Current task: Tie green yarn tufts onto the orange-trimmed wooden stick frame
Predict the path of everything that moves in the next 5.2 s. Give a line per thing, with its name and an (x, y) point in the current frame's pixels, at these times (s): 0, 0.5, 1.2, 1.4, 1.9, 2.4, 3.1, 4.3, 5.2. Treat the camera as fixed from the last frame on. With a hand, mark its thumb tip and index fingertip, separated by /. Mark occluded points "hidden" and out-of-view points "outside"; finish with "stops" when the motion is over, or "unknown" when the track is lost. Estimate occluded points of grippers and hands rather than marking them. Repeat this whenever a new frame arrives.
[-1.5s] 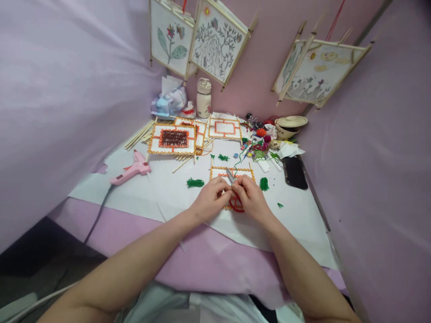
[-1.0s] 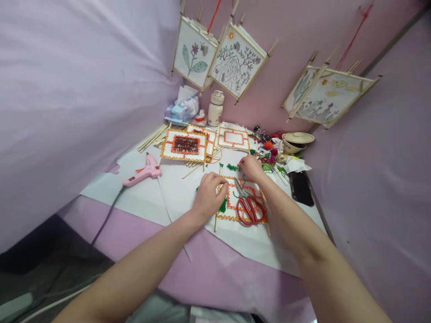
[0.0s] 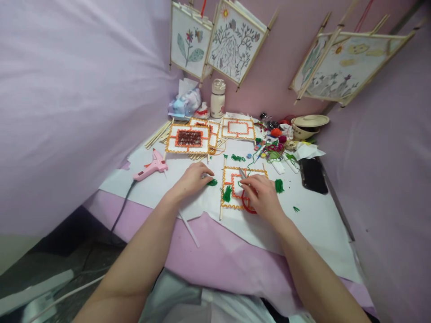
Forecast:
red-handled scissors: (248, 194) (248, 194) (248, 194) (248, 194) (248, 194) (248, 194) (248, 194) (251, 206) (239, 215)
green yarn strand: hidden hidden (230, 180) (236, 185) (238, 187) (239, 187) (237, 190) (224, 172) (227, 175)
left hand: (213, 178)/(215, 177) (211, 179)/(214, 178) (224, 178)/(225, 169) (234, 189)/(238, 185) (239, 191)/(239, 193) (240, 195)/(236, 195) (236, 180)/(238, 184) (225, 172)/(224, 173) (226, 177)/(228, 178)
right hand: (244, 185)/(239, 184) (214, 179)/(214, 180) (240, 178)/(240, 183) (242, 184)/(242, 189) (240, 184)/(236, 181) (240, 183)/(242, 187) (243, 183)/(243, 189) (244, 217)/(240, 206) (244, 207)/(230, 224)

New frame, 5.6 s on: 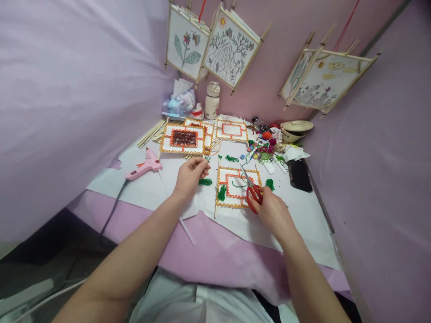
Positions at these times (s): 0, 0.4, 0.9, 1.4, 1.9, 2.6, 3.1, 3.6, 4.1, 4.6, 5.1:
red-handled scissors: (253, 192) (250, 187) (251, 187) (244, 190) (224, 171) (224, 163) (229, 164) (234, 164) (222, 198) (225, 195) (246, 185)
bundle of long green yarn strands: (205, 181) (205, 181) (205, 181) (209, 181) (207, 180) (207, 194) stops
green yarn strand: hidden hidden hidden hidden hidden (209, 173) (214, 174) (217, 171) (208, 161) (214, 164) (207, 165)
left hand: (209, 162)/(208, 164) (201, 165)/(201, 167) (205, 173)/(209, 172) (210, 177)/(212, 180) (207, 176)/(209, 177) (211, 171)/(208, 171) (214, 167)/(218, 171) (218, 173)/(218, 176) (208, 162)/(210, 164) (214, 167)/(214, 167) (206, 167)/(207, 169)
right hand: (250, 197)/(257, 196) (249, 192)/(256, 191) (249, 193)/(254, 188) (240, 196)/(243, 191) (216, 176)/(223, 172) (213, 170)/(222, 165) (218, 169)/(225, 165) (220, 166)/(230, 164) (223, 187)/(212, 207) (227, 183)/(216, 202) (247, 176)/(235, 190)

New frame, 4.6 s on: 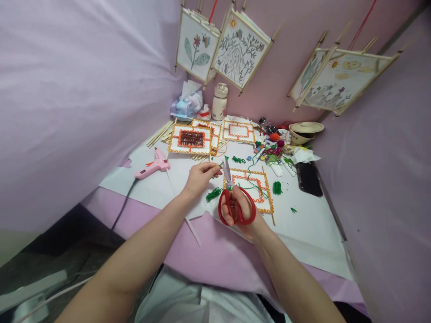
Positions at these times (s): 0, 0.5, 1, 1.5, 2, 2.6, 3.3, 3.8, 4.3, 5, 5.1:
red-handled scissors: (233, 196) (254, 187) (255, 188) (251, 190) (246, 188) (240, 187) (256, 184) (256, 184) (246, 192) (237, 199) (238, 198)
bundle of long green yarn strands: (213, 194) (213, 194) (213, 194) (213, 194) (218, 193) (222, 198) (217, 195) stops
green yarn strand: (221, 165) (214, 166) (209, 177) hidden hidden hidden hidden hidden hidden hidden hidden
green yarn strand: hidden hidden hidden hidden hidden hidden (233, 188) (236, 189) (217, 165) (223, 165) (224, 166)
left hand: (221, 168)/(221, 168) (213, 168)/(214, 169) (209, 173)/(211, 173) (216, 188)/(216, 190) (222, 185)/(224, 186) (229, 189)/(228, 190) (226, 181)/(230, 180) (236, 192)/(235, 192) (217, 169)/(219, 169) (222, 168)/(222, 166) (224, 169)/(223, 168)
right hand: (235, 184)/(223, 204) (256, 178)/(243, 191) (255, 180)/(245, 192) (247, 183)/(242, 198) (232, 192)/(238, 194) (232, 191)/(235, 188) (240, 186)/(245, 186) (241, 185)/(247, 184) (241, 189)/(233, 195) (242, 189)/(226, 207) (244, 188)/(228, 205)

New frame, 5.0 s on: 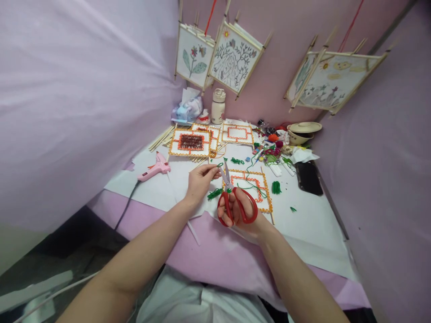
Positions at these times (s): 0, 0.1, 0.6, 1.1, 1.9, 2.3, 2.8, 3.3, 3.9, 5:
red-handled scissors: (233, 196) (234, 196) (240, 195) (249, 187) (245, 189) (232, 189) (228, 192) (248, 182) (251, 183) (255, 183)
right hand: (237, 187)/(222, 205) (238, 186)/(224, 203) (241, 184)/(234, 201) (245, 182)/(238, 194) (231, 191)/(236, 194) (221, 194)/(223, 189) (220, 195)/(224, 193) (233, 185)/(240, 184) (239, 185)/(244, 183) (241, 185)/(247, 184)

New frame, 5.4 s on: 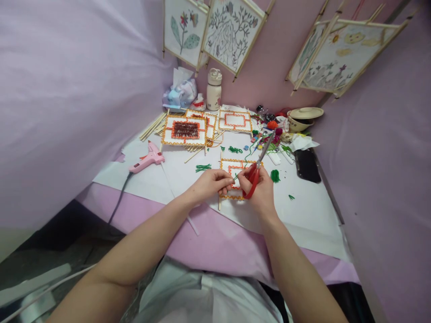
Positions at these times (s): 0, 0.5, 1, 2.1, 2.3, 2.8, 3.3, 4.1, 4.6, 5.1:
red-handled scissors: (255, 172) (231, 190) (233, 188) (246, 179) (243, 180) (229, 177) (230, 176) (248, 173) (255, 170) (243, 181)
green yarn strand: (235, 178) (215, 155) (219, 157) hidden hidden hidden hidden hidden hidden hidden
green yarn strand: hidden hidden hidden hidden hidden hidden hidden (231, 180) (225, 178) (207, 155)
left hand: (235, 180)/(233, 185) (214, 156)/(215, 157) (215, 159)/(217, 162) (211, 172)/(213, 174) (214, 182)/(217, 184) (212, 179)/(215, 181) (212, 184)/(214, 186) (232, 182)/(232, 184) (226, 174)/(225, 178) (209, 155)/(208, 156)
right hand: (239, 175)/(246, 173) (234, 180)/(221, 199) (233, 177)/(223, 197) (242, 173)/(234, 186) (233, 178)/(234, 190) (222, 181)/(226, 177) (222, 179)/(226, 178) (231, 179)/(238, 179) (239, 174)/(243, 174) (252, 178)/(229, 185)

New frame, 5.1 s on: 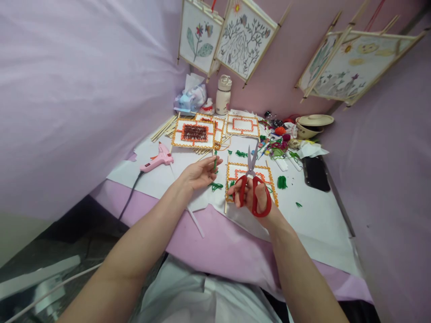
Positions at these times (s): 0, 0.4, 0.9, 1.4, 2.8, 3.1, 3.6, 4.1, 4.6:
red-handled scissors: (252, 185) (242, 190) (242, 190) (274, 178) (242, 184) (237, 184) (257, 177) (257, 177) (254, 179)
bundle of long green yarn strands: (217, 187) (217, 187) (217, 187) (217, 187) (223, 189) (222, 193) (219, 195) (215, 196) (211, 198)
green yarn strand: (215, 158) (220, 157) (226, 160) (224, 160) hidden hidden hidden hidden hidden
left hand: (217, 158)/(217, 159) (222, 159)/(222, 161) (225, 162)/(226, 163) (223, 162)/(224, 165) (223, 185)/(226, 188) (225, 188)/(227, 188) (221, 189)/(223, 190) (235, 189)/(237, 190) (229, 187)/(230, 180)
right hand: (261, 183)/(237, 188) (251, 186)/(230, 197) (253, 180)/(230, 201) (280, 172)/(257, 184) (231, 189)/(237, 185) (230, 189)/(235, 185) (240, 180)/(248, 181) (239, 182)/(245, 183) (237, 185)/(245, 184)

